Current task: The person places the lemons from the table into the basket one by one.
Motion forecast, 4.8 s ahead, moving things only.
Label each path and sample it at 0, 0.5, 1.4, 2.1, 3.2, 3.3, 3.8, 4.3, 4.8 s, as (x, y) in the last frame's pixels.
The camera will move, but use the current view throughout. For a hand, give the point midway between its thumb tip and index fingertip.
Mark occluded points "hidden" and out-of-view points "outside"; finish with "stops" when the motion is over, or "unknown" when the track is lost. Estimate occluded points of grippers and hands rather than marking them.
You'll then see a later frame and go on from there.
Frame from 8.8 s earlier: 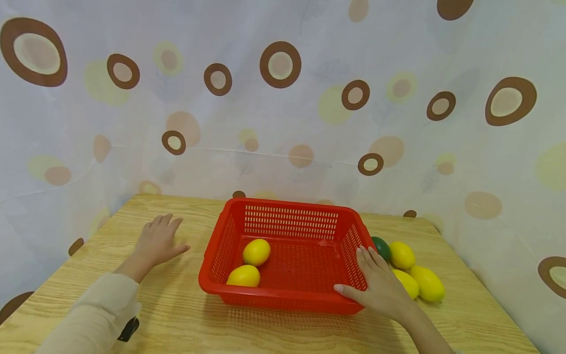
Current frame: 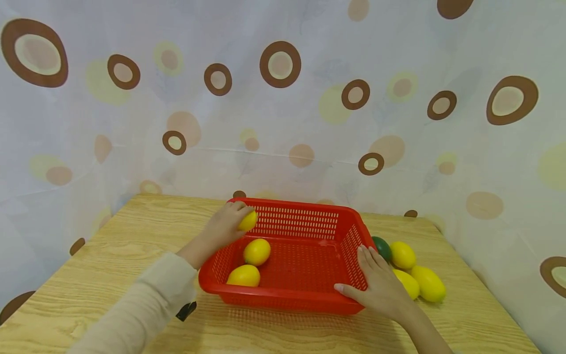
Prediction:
yellow lemon: (246, 220) (307, 252) stops
left hand: (257, 219) (257, 222) (259, 224) (249, 227) unknown

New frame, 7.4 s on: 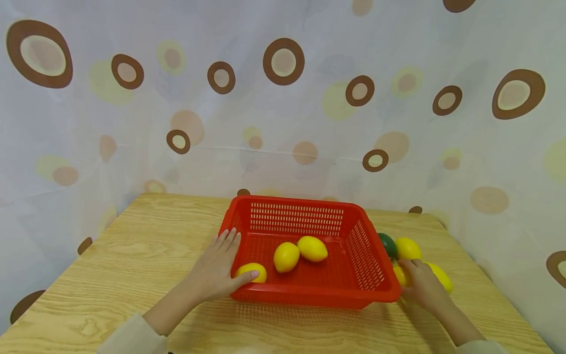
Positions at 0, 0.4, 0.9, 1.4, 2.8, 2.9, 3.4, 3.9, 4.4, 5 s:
yellow lemon: (403, 278) (403, 277) (403, 273) (406, 265) (397, 236) (394, 235) (379, 234) (366, 237) (354, 246) (346, 261)
right hand: (398, 272) (397, 272) (399, 268) (405, 261) (395, 232) (392, 231) (377, 231) (365, 232) (354, 241) (347, 256)

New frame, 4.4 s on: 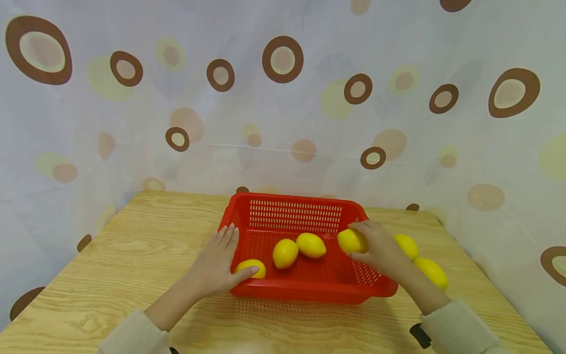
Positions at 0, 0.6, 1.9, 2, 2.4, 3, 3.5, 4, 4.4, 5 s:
yellow lemon: (352, 242) (345, 257) (328, 272) stops
right hand: (352, 237) (345, 252) (352, 244) (356, 241) (371, 236) (391, 236) (401, 240) (410, 248) (416, 255) (418, 259)

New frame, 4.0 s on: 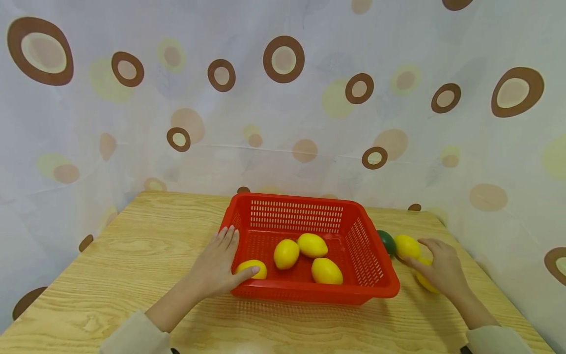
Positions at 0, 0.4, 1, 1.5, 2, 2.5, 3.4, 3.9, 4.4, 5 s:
yellow lemon: (429, 275) (429, 275) (429, 275) (427, 273) (428, 273) (430, 267) (417, 250) (409, 241) (405, 235) (396, 229)
right hand: (412, 248) (418, 255) (420, 260) (423, 263) (425, 263) (429, 258) (416, 242) (406, 235) (401, 229) (392, 223)

